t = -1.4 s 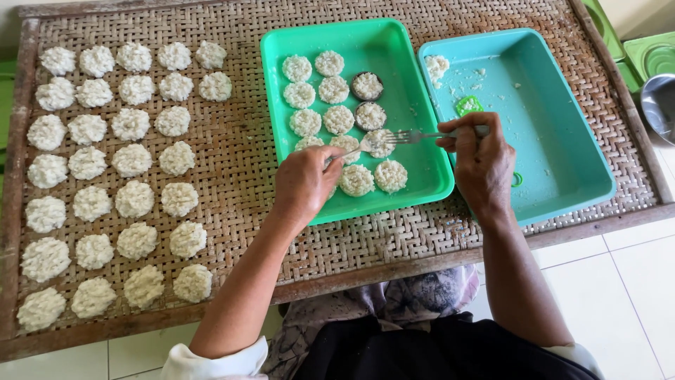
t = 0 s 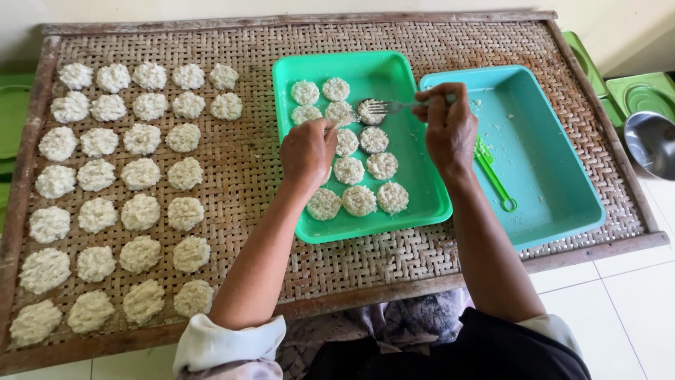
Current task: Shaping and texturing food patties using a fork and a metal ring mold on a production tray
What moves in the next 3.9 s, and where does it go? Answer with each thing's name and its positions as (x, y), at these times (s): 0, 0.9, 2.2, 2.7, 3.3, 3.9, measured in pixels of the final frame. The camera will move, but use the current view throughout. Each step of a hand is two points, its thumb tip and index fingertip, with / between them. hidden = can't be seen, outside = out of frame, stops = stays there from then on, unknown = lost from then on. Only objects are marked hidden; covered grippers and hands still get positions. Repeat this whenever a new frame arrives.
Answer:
metal fork: (342, 123) (347, 113) (303, 102) (300, 115) (298, 123) (298, 124)
metal fork: (407, 104) (408, 99) (290, 137) (277, 145) stops
left hand: (334, 134)/(335, 131) (339, 124)/(343, 119) (290, 128)/(297, 131) (284, 145)/(293, 142) stops
right hand: (436, 96)/(429, 95) (440, 87)/(432, 87) (398, 127)/(398, 93) (364, 149)/(373, 119) (356, 148)/(371, 110) (364, 149)/(375, 102)

